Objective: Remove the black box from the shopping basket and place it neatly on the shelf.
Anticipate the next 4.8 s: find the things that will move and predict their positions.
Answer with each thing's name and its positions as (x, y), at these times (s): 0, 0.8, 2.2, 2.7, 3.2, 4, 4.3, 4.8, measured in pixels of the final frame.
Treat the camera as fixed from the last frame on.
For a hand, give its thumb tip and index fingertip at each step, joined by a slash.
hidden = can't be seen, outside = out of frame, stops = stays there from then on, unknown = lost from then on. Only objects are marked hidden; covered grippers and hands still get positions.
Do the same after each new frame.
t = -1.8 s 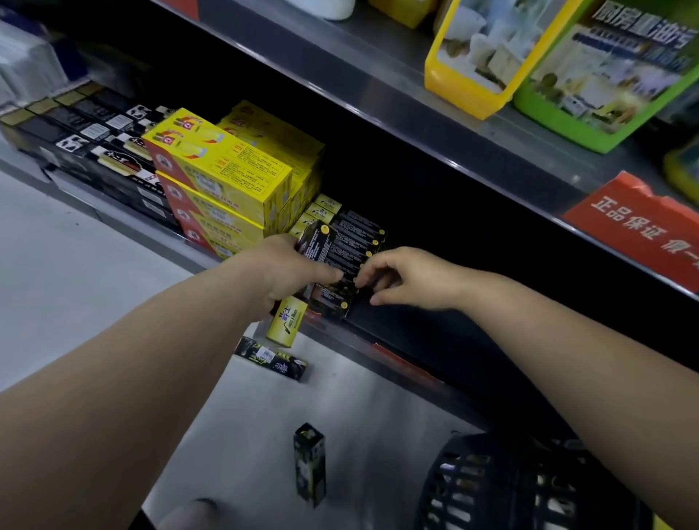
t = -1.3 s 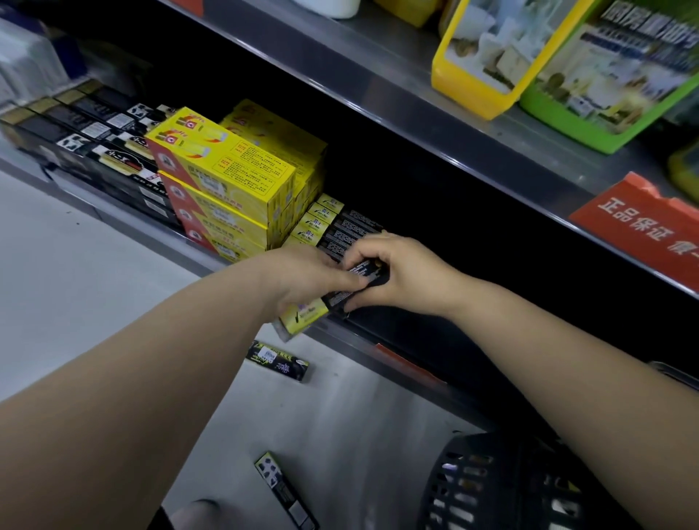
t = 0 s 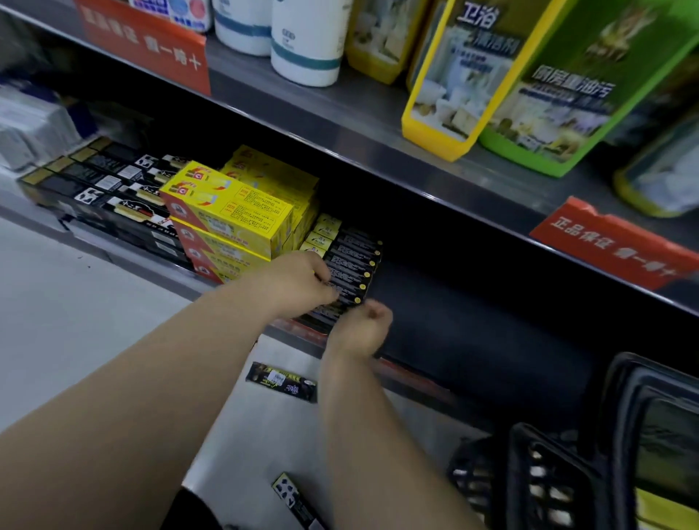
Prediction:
black box with yellow end: (298, 504) (257, 418) (265, 388) (258, 328) (254, 287) (336, 269) (317, 280) (318, 281)
black box with yellow end: (283, 381) (283, 381) (313, 332) (313, 297) (321, 300) (310, 298) stops
left hand: (338, 294)/(331, 282) (277, 393)/(272, 396) (273, 317)/(285, 323) unknown
right hand: (360, 311)/(359, 303) (253, 418)/(264, 411) (315, 331)/(315, 346) (347, 314)/(347, 286) (336, 315)/(362, 293) (341, 284)/(352, 265) (330, 296)/(332, 269) (356, 310)/(338, 270)

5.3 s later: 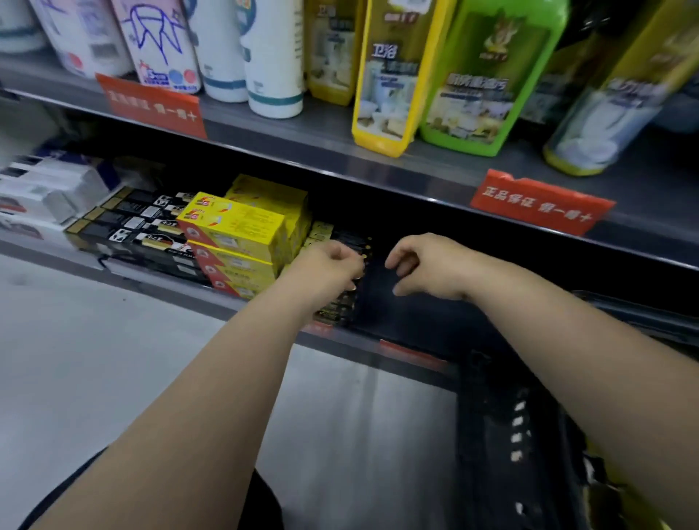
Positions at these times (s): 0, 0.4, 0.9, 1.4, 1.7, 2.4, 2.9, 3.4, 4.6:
black box with yellow end: hidden hidden hidden hidden (625, 470) (609, 467) (597, 454) (597, 446) (608, 452)
left hand: (359, 262)/(365, 264) (674, 424)/(697, 430) outside outside/(625, 499) (660, 509)/(607, 449) (659, 477)/(601, 456) (640, 462)/(587, 436) (647, 494)/(588, 433) (668, 503)/(602, 427)
right hand: (391, 294)/(386, 271) (659, 460)/(641, 422) outside outside/(588, 528) (648, 434)/(631, 460) outside/(549, 507) outside/(601, 501) (630, 527)/(592, 478) (592, 520)/(595, 514)

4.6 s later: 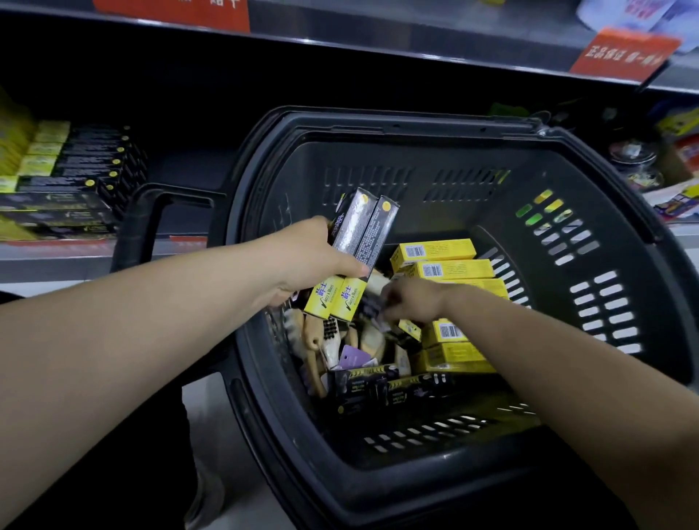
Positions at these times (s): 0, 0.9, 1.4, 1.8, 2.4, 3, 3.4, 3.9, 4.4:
black box with yellow end: (341, 252) outside outside outside outside outside outside outside (34, 137)
black box with yellow end: (365, 258) outside outside outside outside (6, 139) outside stops
black box with yellow end: (391, 317) (124, 133) (41, 106) (22, 181) (16, 180) (9, 179) (9, 179) (9, 179) hidden
left hand: (373, 271)/(346, 236) (69, 139)/(109, 139) outside outside outside outside outside outside outside
right hand: (377, 318)/(382, 313) (150, 100)/(175, 90) (90, 117)/(112, 128) (52, 183)/(75, 155) outside (65, 144)/(80, 142) (10, 168)/outside (54, 123)/(61, 108) (87, 149)/(82, 131)

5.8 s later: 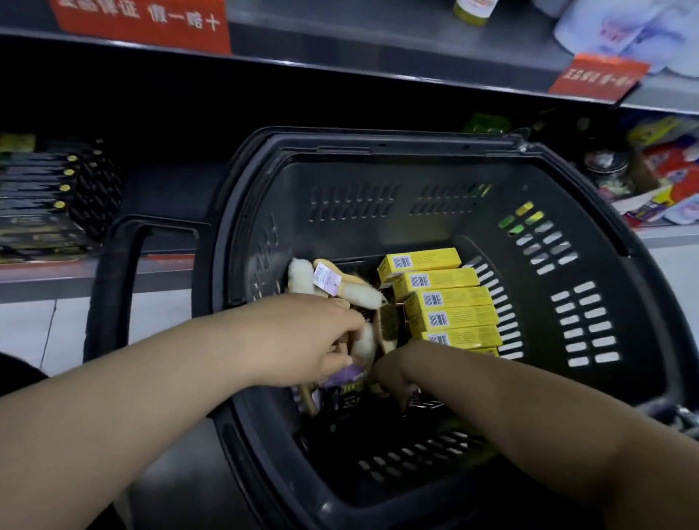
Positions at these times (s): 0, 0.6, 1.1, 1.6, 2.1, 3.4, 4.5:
black box with yellow end: hidden (321, 258) (332, 284) (330, 275) (349, 281) (351, 284) (324, 281)
black box with yellow end: hidden (352, 396) (352, 396) (416, 290) (381, 272) (425, 335) (349, 295)
left hand: (358, 356)/(366, 343) (342, 265)/(323, 233) (384, 280)/(367, 276) (358, 258)/(358, 260) (374, 254)/(370, 255) (384, 258)/(375, 258) (367, 287)/(345, 272)
right hand: (396, 412)/(380, 388) (335, 223)/(326, 262) (364, 409)/(350, 381) (438, 290)/(395, 283) (392, 260)/(407, 210) (416, 338)/(395, 310) (346, 368)/(349, 371)

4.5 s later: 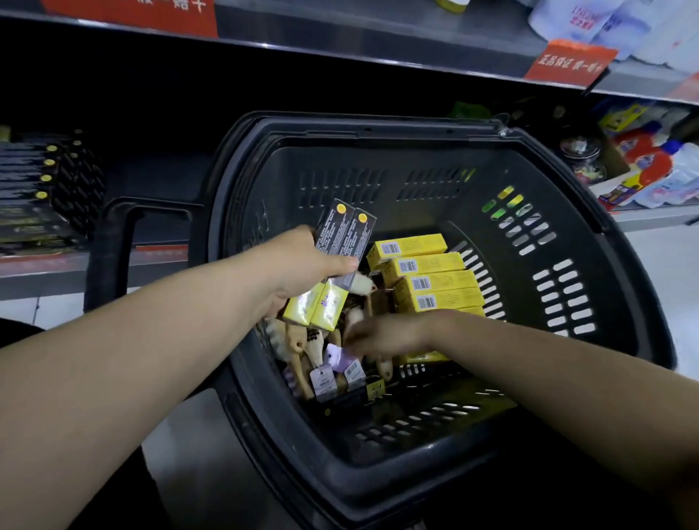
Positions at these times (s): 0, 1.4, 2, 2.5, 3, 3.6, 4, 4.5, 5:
black box with yellow end: (318, 262) (167, 195) outside outside outside outside outside outside (18, 92)
black box with yellow end: (344, 270) (134, 167) outside outside outside outside outside hidden hidden
black box with yellow end: (353, 399) (233, 180) outside outside outside hidden hidden hidden hidden
left hand: (360, 266)/(338, 253) (238, 167)/(244, 186) outside outside outside outside outside outside outside
right hand: (340, 349)/(344, 352) (240, 143)/(241, 116) (27, 90)/(81, 123) (17, 90)/(31, 94) outside (4, 61)/(22, 70) (44, 121)/(53, 107) (1, 160)/outside (40, 90)/(40, 71)

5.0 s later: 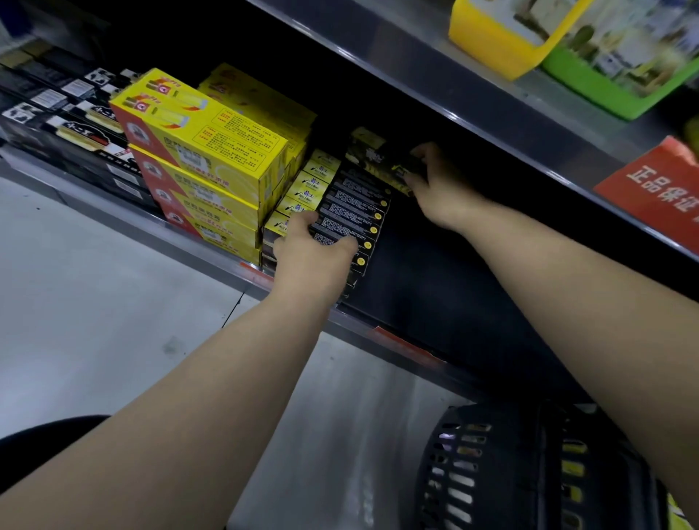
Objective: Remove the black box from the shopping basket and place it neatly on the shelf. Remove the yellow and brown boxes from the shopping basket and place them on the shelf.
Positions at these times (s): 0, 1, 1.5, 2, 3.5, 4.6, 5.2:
left hand: (348, 229)/(314, 203) (411, 268)/(408, 226) outside outside outside outside outside
right hand: (404, 171)/(407, 153) (411, 224)/(409, 202) outside outside outside outside outside

